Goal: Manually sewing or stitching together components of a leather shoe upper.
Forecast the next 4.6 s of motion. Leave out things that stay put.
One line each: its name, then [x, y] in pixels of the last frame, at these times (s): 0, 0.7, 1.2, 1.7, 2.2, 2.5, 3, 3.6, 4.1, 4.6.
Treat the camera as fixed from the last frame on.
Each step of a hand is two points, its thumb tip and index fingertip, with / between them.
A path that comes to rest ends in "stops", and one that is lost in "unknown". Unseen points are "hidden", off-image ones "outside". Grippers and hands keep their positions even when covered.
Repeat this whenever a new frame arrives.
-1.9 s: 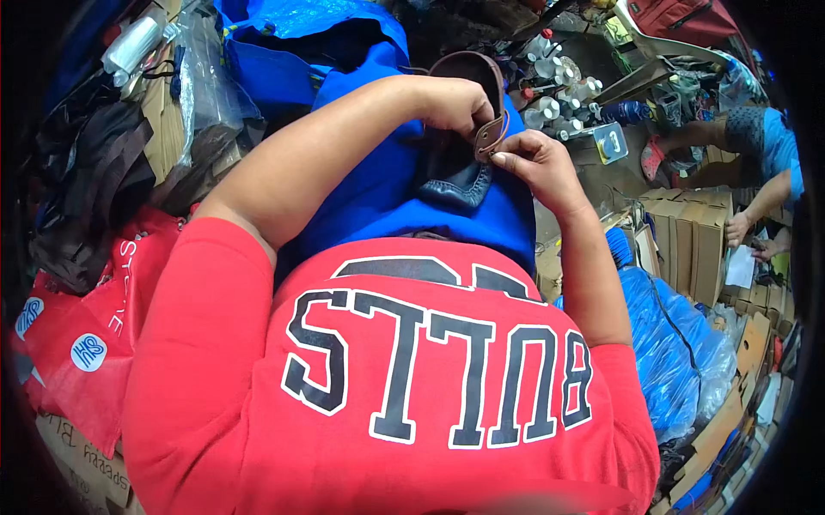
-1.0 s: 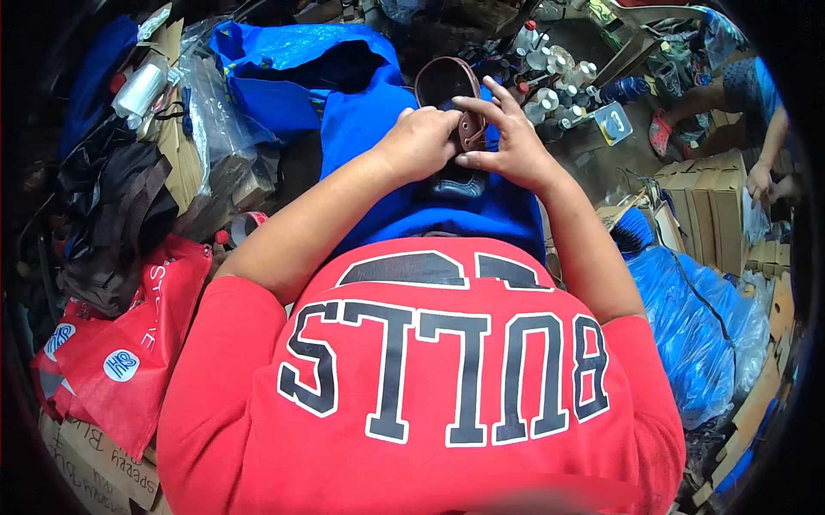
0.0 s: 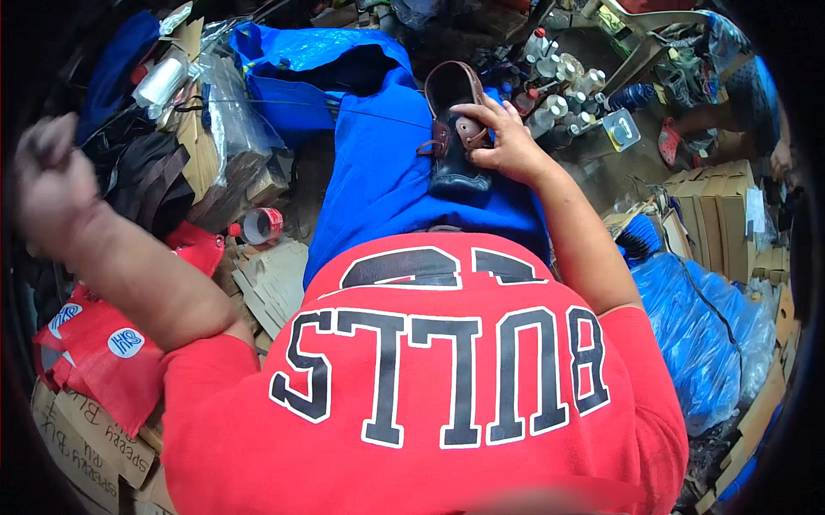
needle with dark thread: [77, 118] [609, 180] [674, 252] [487, 145] [491, 146] [496, 142] [492, 126] [432, 123] [217, 57] [670, 121]
right hand: [468, 161]/[453, 112] [627, 178]/[623, 173] [692, 248]/[693, 245] [506, 156]/[498, 145] [506, 159]/[498, 149] [507, 153]/[500, 143] [492, 143]/[492, 127] [478, 149]/[484, 123] [484, 135]/[490, 80] [726, 122]/[715, 101]

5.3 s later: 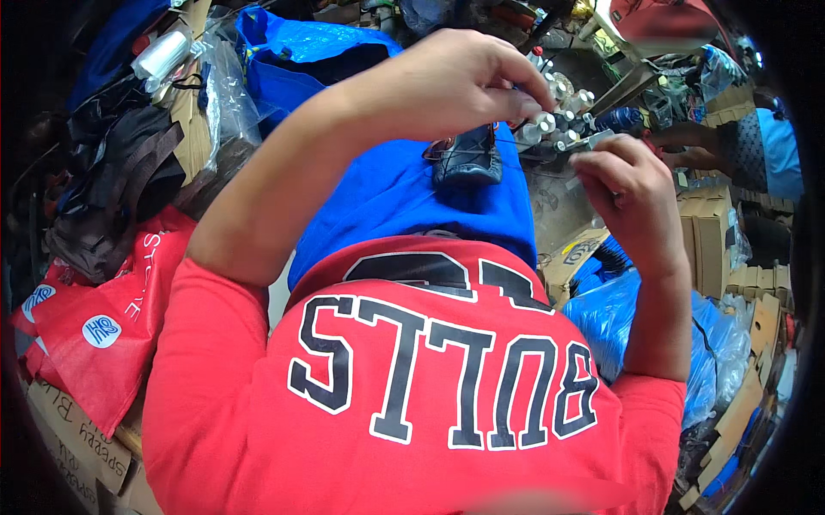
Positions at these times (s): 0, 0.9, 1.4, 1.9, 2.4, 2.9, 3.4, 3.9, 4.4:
needle with dark thread: [562, 136] [287, 56] [433, 75] [422, 99] [414, 95] [562, 76] [548, 183] [526, 122] [371, 43]
left hand: [528, 111]/[539, 107] [277, 65]/[277, 54] [415, 52]/[413, 90] [395, 40]/[383, 70] [398, 96]/[381, 98] [552, 38]/[542, 33] [533, 178]/[550, 162] [530, 84]/[467, 68] [352, 20]/[319, 32]
right hand: [585, 175]/[582, 157] [593, 246]/[589, 228] [553, 82]/[534, 88] [592, 139]/[586, 165] [583, 204]/[572, 204] [577, 170]/[542, 171] [561, 180]/[525, 185] [553, 173]/[533, 155] [548, 226]/[553, 253]

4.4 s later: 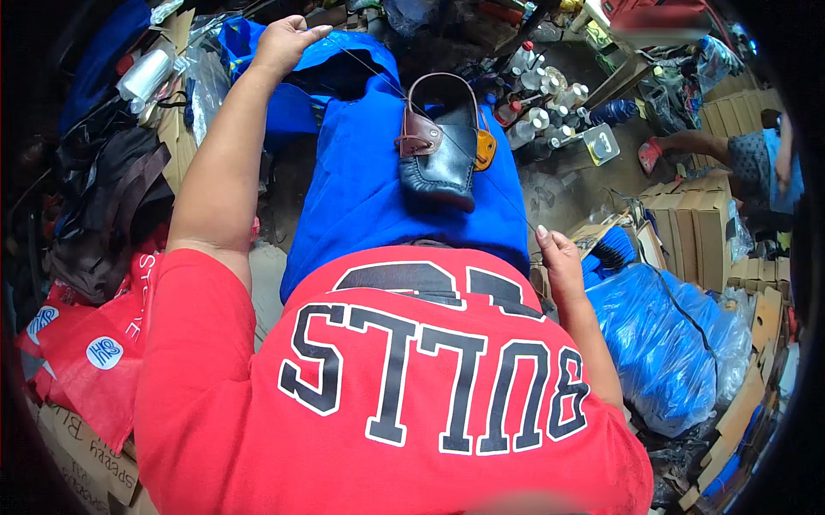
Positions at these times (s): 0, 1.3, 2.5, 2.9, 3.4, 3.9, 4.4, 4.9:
black and brown leather shoe upper: [441, 143] [436, 120] [369, 108] [367, 107] [369, 108] [367, 92] stops
red-handled scissors: hidden hidden outside outside outside [513, 78] [459, 147] [455, 146]
needle with dark thread: [346, 50] [224, 67] hidden hidden hidden hidden hidden hidden
left hand: [328, 27]/[295, 41] [199, 62]/[176, 57] [382, 143]/[380, 138] [382, 141]/[381, 137] [382, 142]/[381, 138] [379, 120]/[377, 115] [385, 125]/[382, 120] [384, 126]/[382, 121]
right hand: [540, 228]/[546, 256] [487, 98]/[469, 114] outside outside outside [531, 89]/[513, 94] [471, 152]/[461, 168] [458, 153]/[458, 165]

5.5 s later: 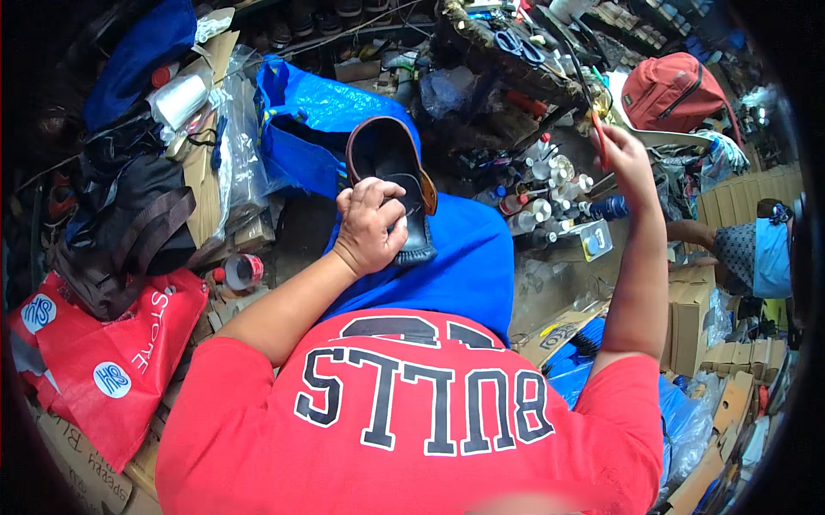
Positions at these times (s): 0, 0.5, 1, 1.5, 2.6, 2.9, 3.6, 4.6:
black and brown leather shoe upper: [392, 189] [387, 191] [392, 212] [431, 284] [436, 271] stops
red-handled scissors: [593, 115] [561, 60] stops
needle with dark thread: hidden hidden hidden [425, 218] [520, 177] [521, 140] [510, 153] [504, 179]
left hand: [400, 223]/[398, 217] [396, 223]/[395, 216] [382, 225]/[377, 222] [419, 203]/[426, 210] [518, 169]/[520, 164] [503, 134]/[493, 128] [501, 155]/[504, 149] [492, 181]/[498, 174]
right hand: [594, 136]/[588, 132] [566, 69]/[576, 69] [484, 112]/[480, 77] [496, 262]/[504, 241] [518, 184]/[511, 177] [545, 158]/[525, 150] [515, 160]/[505, 153] [515, 184]/[505, 181]

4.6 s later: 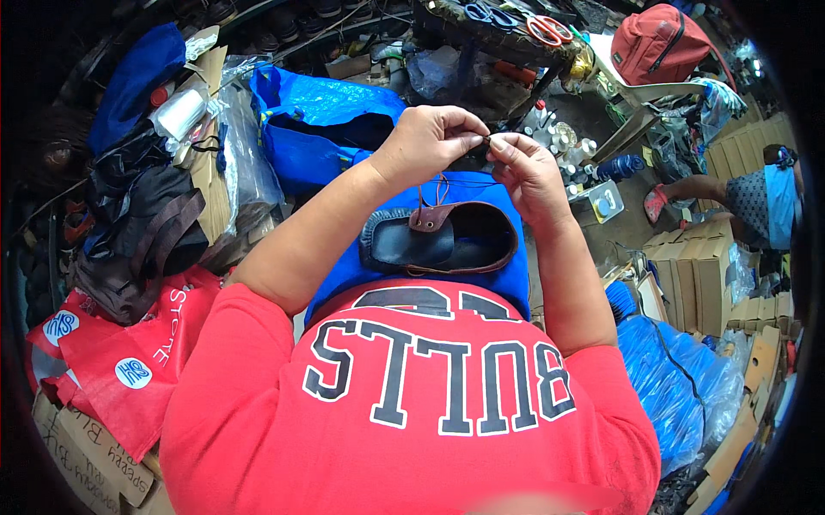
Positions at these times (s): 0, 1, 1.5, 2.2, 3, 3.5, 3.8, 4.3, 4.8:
black and brown leather shoe upper: [440, 238] [440, 238] [440, 238] [512, 211] [380, 184] [382, 183] [398, 169] [476, 174] [460, 220]
needle with dark thread: [489, 138] [502, 140] [525, 145] hidden hidden hidden hidden hidden hidden
left hand: [477, 141]/[483, 134] [363, 71]/[360, 71] [389, 105]/[390, 106] [524, 178]/[529, 183] [413, 171]/[438, 173] [425, 182]/[436, 182] [462, 201]/[461, 196] [499, 148]/[515, 163] [475, 197]/[486, 209]
right hand: [500, 141]/[491, 140] [605, 225]/[604, 225] [667, 223]/[659, 217] [648, 209]/[642, 198] [423, 204]/[444, 203] [453, 204]/[462, 200] [462, 198]/[470, 206] [514, 204]/[504, 199] [478, 231]/[467, 230]

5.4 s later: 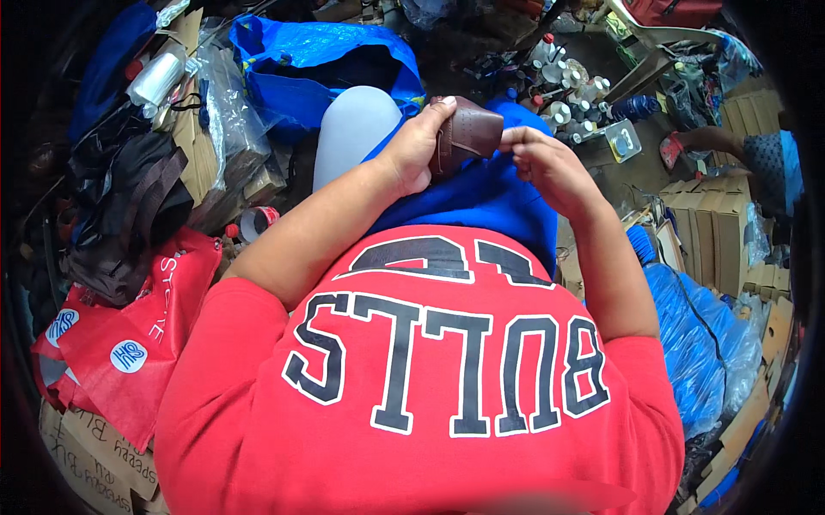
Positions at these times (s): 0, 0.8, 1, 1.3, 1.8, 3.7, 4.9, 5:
black and brown leather shoe upper: [463, 134] [467, 134] [472, 135] [473, 137] [477, 137] [477, 126] [472, 123] [471, 123]
left hand: [451, 100]/[479, 113] [453, 97]/[480, 113] [456, 97]/[483, 115] [458, 99]/[486, 117] [471, 100]/[491, 120] [502, 130]/[510, 118] [484, 133]/[489, 112] [470, 125]/[472, 114]
right hand: [512, 141]/[498, 141] [490, 143]/[478, 133] [492, 146]/[481, 138] [496, 148]/[482, 140] [496, 153]/[480, 138] unknown

